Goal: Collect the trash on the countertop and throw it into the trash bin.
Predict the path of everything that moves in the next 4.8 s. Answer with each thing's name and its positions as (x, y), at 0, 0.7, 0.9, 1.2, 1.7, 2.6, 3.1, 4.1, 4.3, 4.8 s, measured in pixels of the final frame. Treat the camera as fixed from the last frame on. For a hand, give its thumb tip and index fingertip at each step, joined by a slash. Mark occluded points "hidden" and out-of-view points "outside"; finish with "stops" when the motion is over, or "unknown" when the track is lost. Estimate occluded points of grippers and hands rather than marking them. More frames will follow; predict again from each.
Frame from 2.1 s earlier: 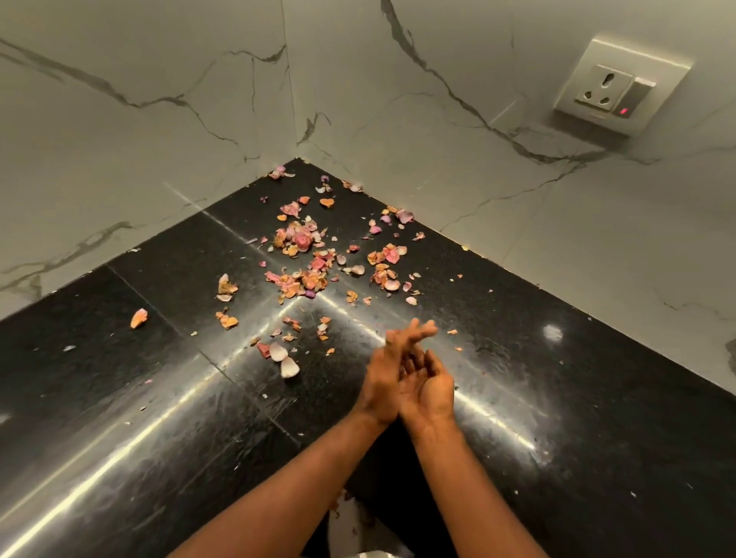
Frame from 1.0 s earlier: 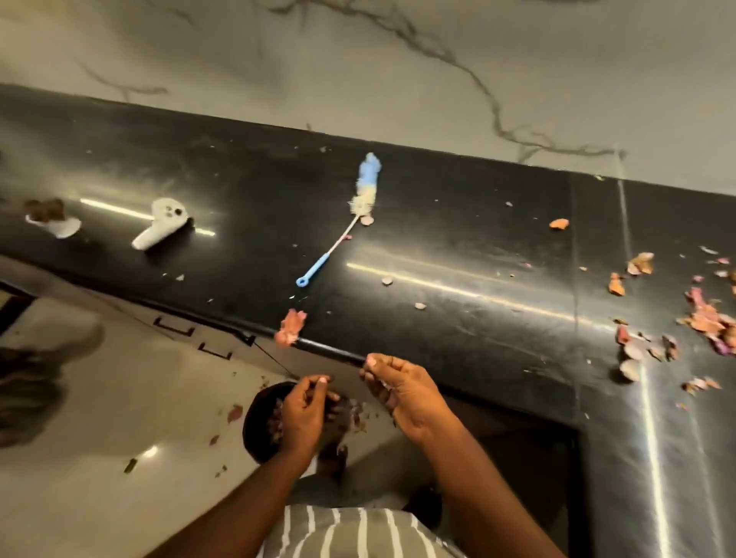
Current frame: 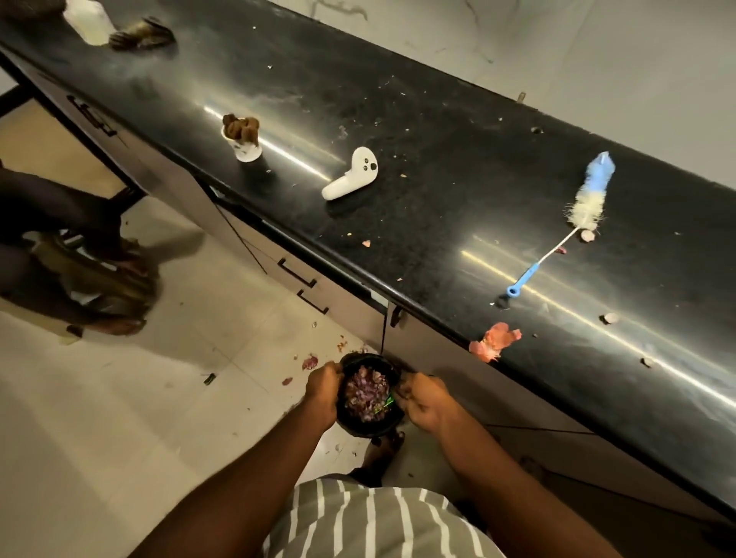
left hand: (336, 369)/(350, 371) (607, 487)/(603, 504) outside outside outside outside outside outside outside outside
right hand: (400, 390)/(394, 379) (633, 485)/(627, 475) outside outside outside outside outside outside outside outside

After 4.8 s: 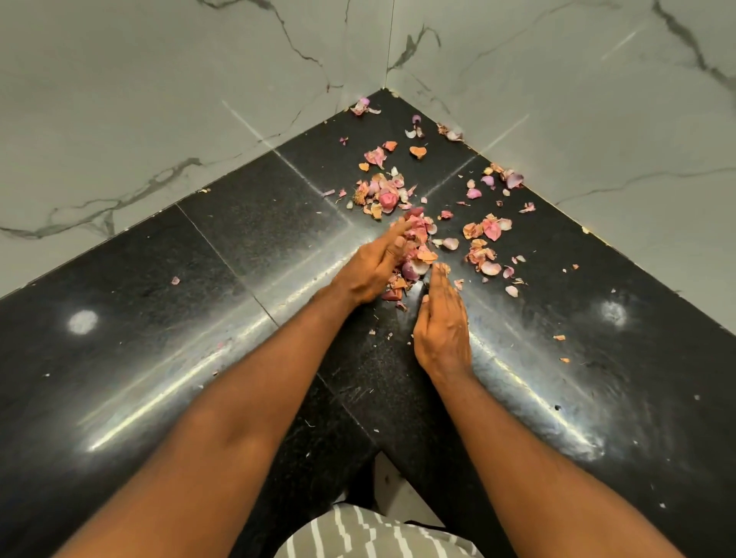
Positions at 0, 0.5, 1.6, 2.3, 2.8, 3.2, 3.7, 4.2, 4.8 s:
pile of pink and orange onion peels: (412, 244) (410, 247) (410, 247) (410, 247) (410, 247) (429, 224) (423, 232) (413, 244) (413, 244)
left hand: (403, 240)/(410, 223) (215, 269)/(161, 278) (307, 245)/(275, 235) (376, 257)/(384, 258) (280, 218)/(321, 230) (305, 219)/(335, 240) (346, 226)/(348, 252) (353, 230)/(346, 255) (355, 231)/(346, 256)
right hand: (431, 299)/(441, 267) (427, 299)/(438, 268) (432, 302)/(441, 271) (428, 300)/(439, 270) (330, 343)/(325, 308) (404, 258)/(397, 238) (467, 215)/(485, 205) (487, 244)/(525, 242) (500, 260)/(513, 244)

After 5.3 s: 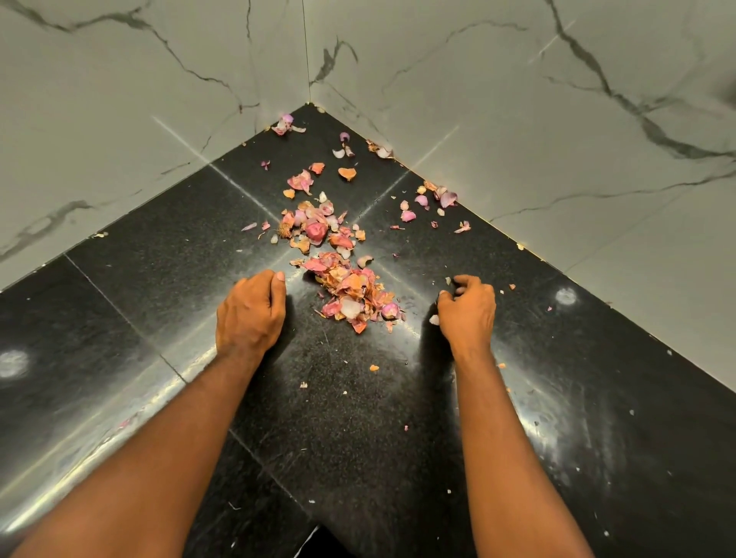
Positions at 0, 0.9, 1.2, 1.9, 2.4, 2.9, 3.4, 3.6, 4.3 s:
left hand: (276, 275)/(269, 302) (277, 274)/(270, 301) (277, 275)/(270, 301) (276, 275)/(268, 303) (276, 275)/(269, 303) (276, 275)/(269, 303) (278, 275)/(270, 302) (278, 276)/(270, 302) (328, 215)/(336, 205)
right hand: (448, 294)/(450, 280) (433, 327)/(434, 294) (374, 337)/(403, 292) (400, 339)/(441, 322) (386, 341)/(418, 309) (388, 339)/(414, 305) (413, 312)/(423, 283) (391, 265)/(398, 246) (395, 261)/(398, 244)

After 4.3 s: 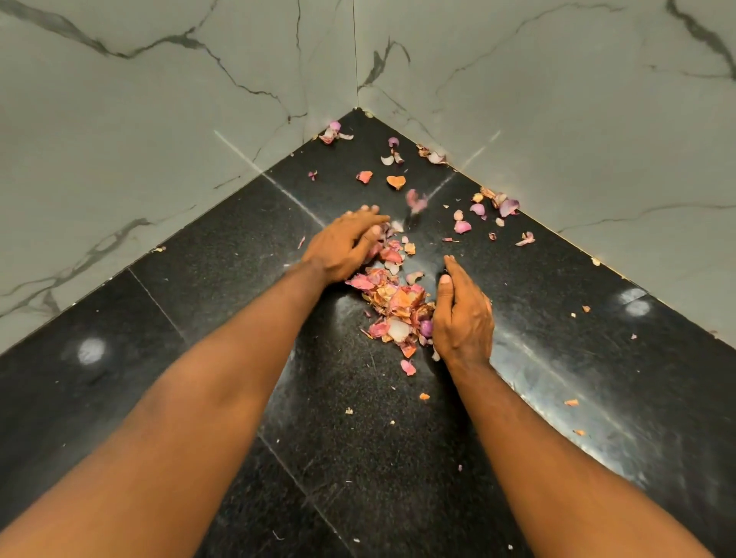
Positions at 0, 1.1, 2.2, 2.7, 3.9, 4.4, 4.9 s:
pile of pink and orange onion peels: (391, 290) (400, 312) stops
left hand: (376, 228)/(385, 217) (308, 256)/(275, 239) (371, 243)/(431, 243) (410, 263)/(409, 220) (354, 253)/(361, 261) stops
right hand: (449, 280)/(451, 260) (451, 280)/(450, 260) (391, 295)/(380, 248) (499, 211)/(457, 204) (514, 210)/(507, 208) (485, 236)/(510, 216) (493, 231)/(492, 213)

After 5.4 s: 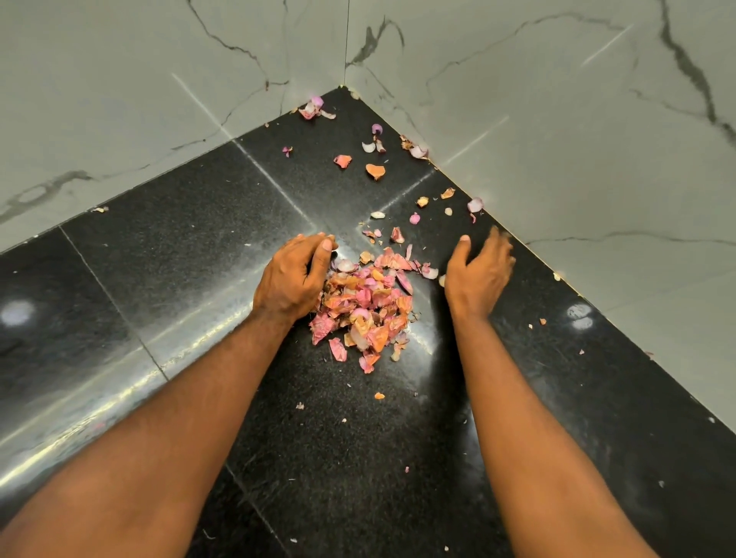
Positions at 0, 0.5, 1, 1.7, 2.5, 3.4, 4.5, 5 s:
pile of pink and orange onion peels: (365, 305) (365, 305) (365, 305) (365, 305) (365, 305) (364, 311) (369, 329) (378, 384)
left hand: (324, 240)/(328, 251) (325, 239)/(329, 250) (326, 239)/(332, 255) (325, 240)/(331, 254) (328, 242)/(332, 249) (323, 241)/(319, 246) (359, 321)/(369, 325) (365, 377)/(373, 376)
right hand: (466, 242)/(490, 231) (434, 264)/(448, 234) (461, 275)/(470, 252) (454, 218)/(461, 192) (430, 183)/(425, 178) (354, 206)/(346, 193) (380, 326)/(371, 316) (382, 385)/(385, 370)

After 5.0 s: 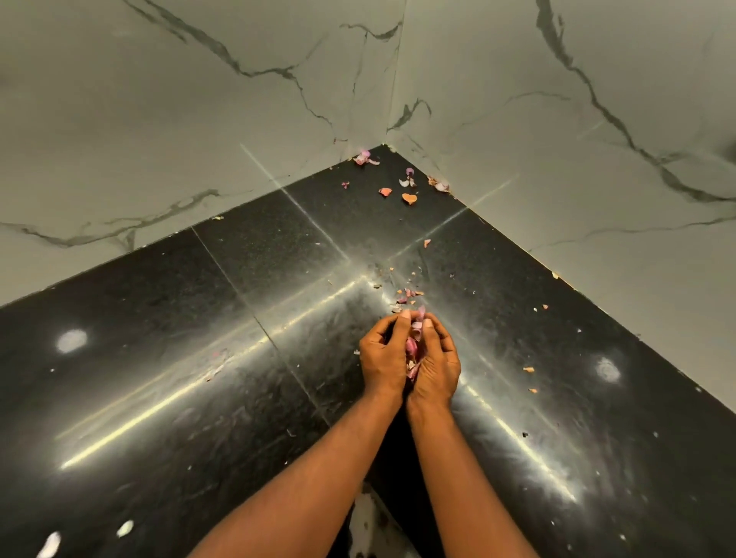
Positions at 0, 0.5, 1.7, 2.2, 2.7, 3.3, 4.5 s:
pile of pink and orange onion peels: (414, 343) (323, 422) outside outside outside outside hidden
left hand: (408, 318)/(414, 317) (293, 412)/(307, 420) outside outside outside outside (379, 368)/(387, 329)
right hand: (420, 325)/(422, 317) (319, 413)/(314, 402) outside outside outside outside (384, 382)/(384, 343)

